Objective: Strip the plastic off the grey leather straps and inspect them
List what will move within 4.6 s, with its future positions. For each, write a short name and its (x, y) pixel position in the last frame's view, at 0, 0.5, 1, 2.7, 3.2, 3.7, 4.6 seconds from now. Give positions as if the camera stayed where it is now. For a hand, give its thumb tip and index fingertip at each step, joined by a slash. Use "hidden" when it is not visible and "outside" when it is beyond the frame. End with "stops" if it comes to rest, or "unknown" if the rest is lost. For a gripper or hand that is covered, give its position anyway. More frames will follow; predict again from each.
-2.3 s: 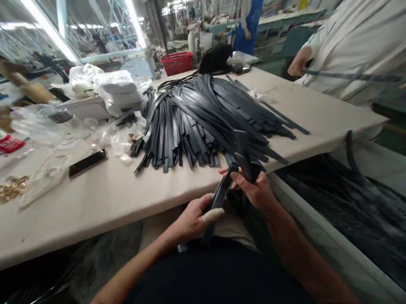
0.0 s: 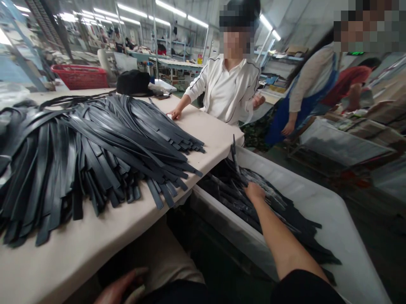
bunch of grey leather straps: (240, 171) (245, 195) (183, 221) hidden (84, 248) outside outside
right hand: (243, 186)/(247, 186) (236, 193)/(235, 188) (177, 228)/(179, 229) unknown

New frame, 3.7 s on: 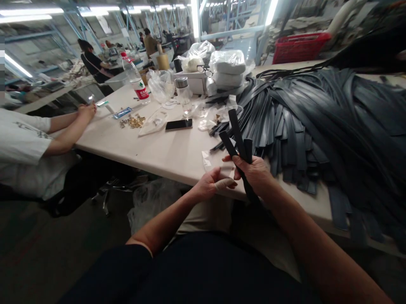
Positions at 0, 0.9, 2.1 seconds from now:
bunch of grey leather straps: (242, 156) (244, 136) (242, 201)
clear plastic sleeve: (209, 162) (219, 172) (210, 171)
left hand: (232, 181)/(234, 170) (209, 216)/(210, 218) (220, 177)/(221, 180)
right hand: (231, 155)/(226, 160) (234, 130)/(230, 132) (241, 205)/(240, 215)

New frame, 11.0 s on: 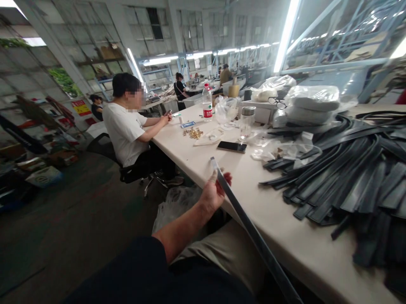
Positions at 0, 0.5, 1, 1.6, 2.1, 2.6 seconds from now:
bunch of grey leather straps: (260, 245) outside hidden hidden hidden hidden
clear plastic sleeve: (232, 198) (292, 283) outside outside hidden hidden
left hand: (216, 171)/(223, 170) (300, 260)/(307, 265) outside outside outside outside

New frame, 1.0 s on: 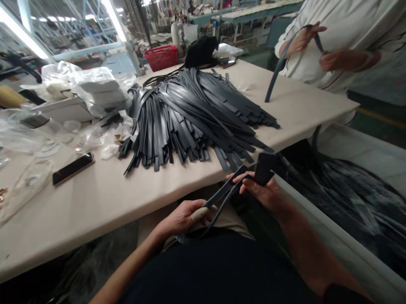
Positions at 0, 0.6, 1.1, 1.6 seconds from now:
bunch of grey leather straps: (238, 182) (251, 185) outside outside
clear plastic sleeve: (190, 228) (228, 209) (308, 200) (357, 198)
left hand: (209, 209)/(212, 219) (230, 216)/(229, 222) (218, 210)/(220, 199) (211, 220)/(213, 205)
right hand: (243, 179)/(240, 189) (259, 182)/(252, 190) outside outside

